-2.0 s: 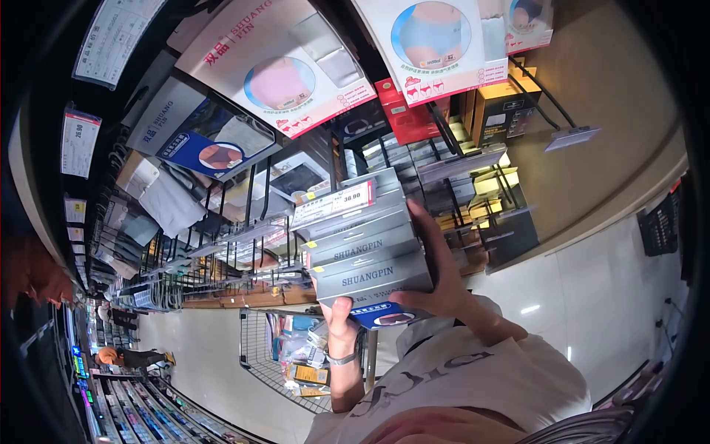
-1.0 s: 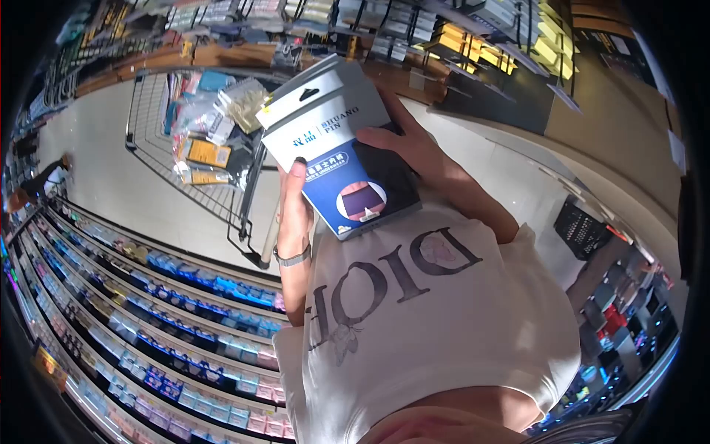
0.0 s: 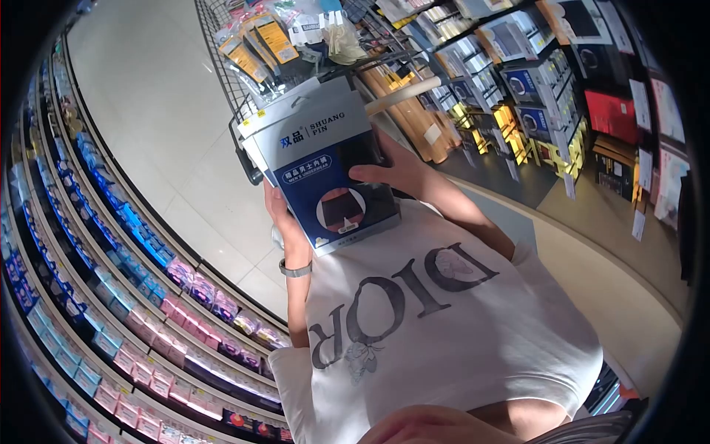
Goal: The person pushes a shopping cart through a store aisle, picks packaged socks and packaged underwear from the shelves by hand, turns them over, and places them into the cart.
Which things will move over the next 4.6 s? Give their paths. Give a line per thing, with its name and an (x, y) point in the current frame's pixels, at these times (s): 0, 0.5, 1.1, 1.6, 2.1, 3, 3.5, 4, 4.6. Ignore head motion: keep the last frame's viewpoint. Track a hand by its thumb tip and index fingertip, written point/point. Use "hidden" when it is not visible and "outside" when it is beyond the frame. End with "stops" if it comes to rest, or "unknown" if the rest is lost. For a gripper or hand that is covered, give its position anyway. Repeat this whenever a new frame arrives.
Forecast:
blue and silver underwear box: (322, 175) (373, 148) (402, 141) (347, 153) (343, 105) (354, 22) (337, 25) (323, 43) (323, 70)
blue and silver underwear box: hidden (303, 181) (324, 180) (291, 195) (280, 150) (281, 118) (270, 127) (264, 155) (268, 178)
left hand: (274, 186)/(286, 165) (293, 193)/(303, 164) (316, 182)/(322, 156) (275, 180)/(294, 154) (272, 160)/(291, 139) (266, 145)/(289, 122) (260, 151)/(283, 131) (262, 179)/(277, 153) (274, 200)/(287, 173)
right hand: (351, 172)/(352, 128) (418, 141)/(397, 135) (394, 193)/(379, 211) (337, 195)/(328, 220) (325, 132)/(314, 157) (357, 9)/(358, 22) (360, 6)/(355, 25) outside/(373, 26) (399, 16)/(385, 53)

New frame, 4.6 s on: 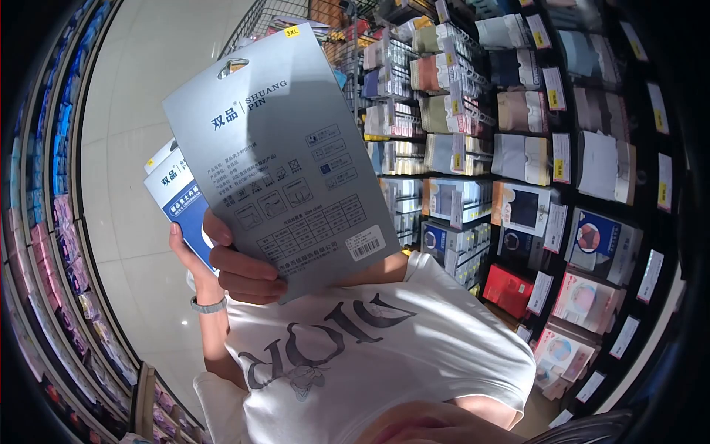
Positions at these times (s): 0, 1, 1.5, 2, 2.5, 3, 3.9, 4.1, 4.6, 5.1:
blue and silver underwear box: (283, 159) (272, 175) (287, 162) (303, 123) (280, 90) stops
blue and silver underwear box: (181, 205) (177, 224) (184, 219) (207, 215) (204, 217) (284, 230) (461, 227) (460, 225) (457, 223) (442, 226)
blue and silver underwear box: hidden hidden hidden hidden hidden (242, 259) (279, 236) (296, 243) (296, 238) (275, 235)
blue and silver underwear box: hidden hidden hidden hidden hidden hidden (284, 145) (300, 154) (301, 152) (285, 147)
left hand: (174, 228)/(198, 212) (167, 247)/(189, 225) (159, 251)/(180, 227) (169, 247)/(185, 222) (158, 256)/(179, 227) (243, 256)/(224, 225) (257, 234)/(242, 204) (274, 253)/(267, 226) (279, 248)/(272, 223) (260, 241)/(246, 209)
right hand: (368, 170)/(334, 200) (355, 192)/(312, 230) (312, 186)/(259, 224) (333, 120)/(309, 126) (299, 110)/(300, 100) (305, 227)/(302, 194) (452, 217)/(455, 216) (450, 221)/(452, 219) (449, 216)/(450, 210) (430, 220)/(438, 217)

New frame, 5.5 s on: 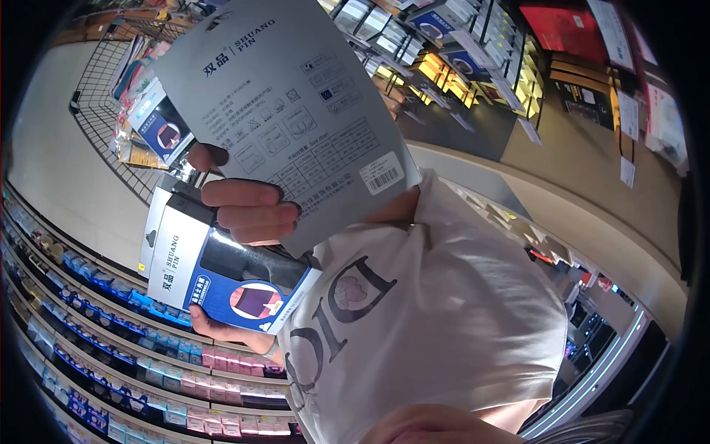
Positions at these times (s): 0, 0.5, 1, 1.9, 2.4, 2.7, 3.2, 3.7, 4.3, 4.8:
blue and silver underwear box: (291, 117) (247, 199) (272, 236) (271, 241) (237, 283) (233, 248) (197, 80) stops
blue and silver underwear box: (231, 272) (238, 300) (238, 295) (250, 280) (221, 309) (219, 291) (218, 301) (220, 296) (329, 152) (309, 86)
blue and silver underwear box: (154, 235) (169, 271) hidden hidden hidden hidden hidden hidden (215, 273) (179, 261)
left hand: (225, 295)/(187, 303) (234, 313)/(204, 322) (240, 308)/(209, 310) (227, 298)/(213, 283) (210, 311)/(215, 282) (206, 310)/(217, 279) (203, 325)/(223, 306) (204, 322)/(204, 294) (192, 275)/(201, 245) (191, 226)/(188, 234)
right hand: (284, 121)/(231, 168) (220, 201)/(189, 260) (244, 231)/(216, 284) (234, 244)/(225, 291) (226, 266)/(237, 257) (225, 233)/(231, 223) (206, 68)/(211, 65) (228, 300)/(220, 260) (329, 177)/(286, 197) (267, 131)/(275, 143)

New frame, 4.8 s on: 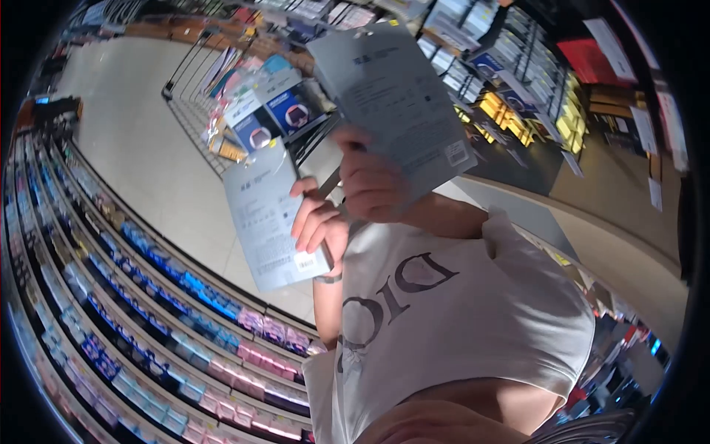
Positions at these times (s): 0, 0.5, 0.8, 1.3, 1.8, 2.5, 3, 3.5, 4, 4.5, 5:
blue and silver underwear box: (394, 109) (367, 102) (370, 104) (389, 87) (392, 84) (252, 168) (244, 128) (244, 122) (241, 116) stops
blue and silver underwear box: (277, 216) (278, 199) (286, 198) (288, 179) (294, 180) (214, 150) hidden hidden hidden hidden hidden
left hand: (293, 194)/(291, 197) (303, 172)/(305, 179) (308, 171)/(312, 177) (318, 154)/(324, 158) (315, 151)/(322, 152) (218, 176)/(228, 175) (243, 129)/(232, 135) (239, 129)/(221, 135) outside outside outside
right hand: (367, 132)/(371, 140) (351, 118)/(359, 129) (352, 127)/(368, 129) (368, 108)/(381, 107) (357, 97)/(369, 107) (257, 147)/(265, 136) (251, 127)/(261, 109) (278, 98)/(264, 82) outside outside outside

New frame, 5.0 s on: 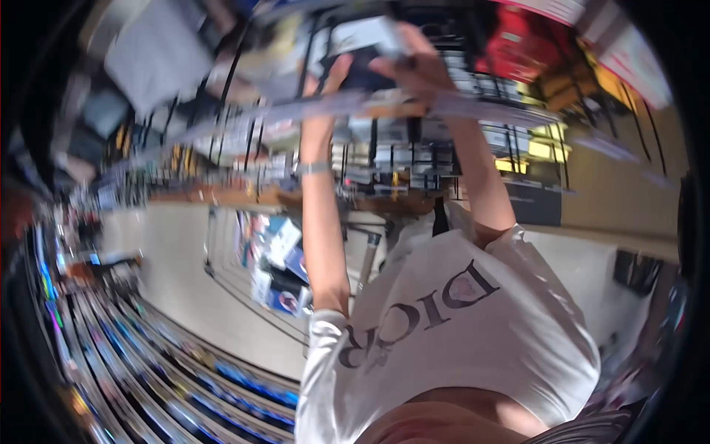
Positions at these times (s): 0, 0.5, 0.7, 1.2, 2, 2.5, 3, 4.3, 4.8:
light blue box with wheat print: (361, 61) (360, 65) (368, 93) (380, 99) (388, 132) (366, 177) (233, 277) (217, 364) (216, 375)
light blue box with wheat print: hidden (350, 32) (334, 51) (347, 50) (373, 82) (359, 122) (264, 267) (220, 332) (235, 356)
left hand: (344, 62)/(333, 56) (361, 97)/(291, 70) (359, 117)/(284, 98) (352, 123)/(288, 99) (349, 164)/(288, 124) (317, 198)/(305, 146) (244, 246)/(243, 223) (222, 376)/(210, 346) (215, 389)/(206, 366)
right hand: (374, 67)/(378, 35) (390, 76)/(390, 51) (396, 98)/(395, 67) (405, 111)/(406, 71) (411, 170)/(408, 112) (383, 236)/(382, 139) (315, 269)/(304, 234) (242, 341)/(239, 322) (269, 363)/(263, 364)

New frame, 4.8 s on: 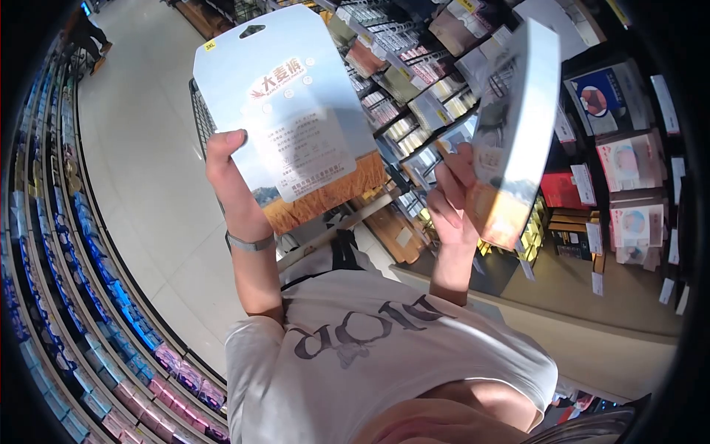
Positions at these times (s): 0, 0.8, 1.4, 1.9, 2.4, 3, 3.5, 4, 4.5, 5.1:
light blue box with wheat print: (288, 117) (321, 128) (339, 117) (351, 131) (320, 179) (232, 108) (239, 98) stops
light blue box with wheat print: (513, 133) (492, 158) hidden hidden hidden hidden hidden hidden hidden hidden
wire shopping cart: (211, 128) (211, 128) (211, 128) (211, 128) (211, 128) (211, 128) (318, 98) (356, 137) (398, 183) (427, 219)
left hand: (230, 135)/(262, 97) (244, 151)/(263, 114) (232, 124)/(285, 101) (296, 107)/(289, 107) (306, 147)/(302, 146) (237, 79)/(240, 80) (343, 242)/(340, 219) (352, 241)/(348, 240) (347, 234)/(338, 230) (375, 258)/(363, 253)
right hand: (489, 166)/(471, 162) (461, 185)/(430, 137) (350, 134)/(352, 82) (327, 133)/(345, 102) (335, 145)/(335, 140) (264, 66)/(262, 65) (371, 224)/(363, 213) (337, 231)/(337, 228) (351, 237)/(352, 231) (368, 252)/(369, 249)

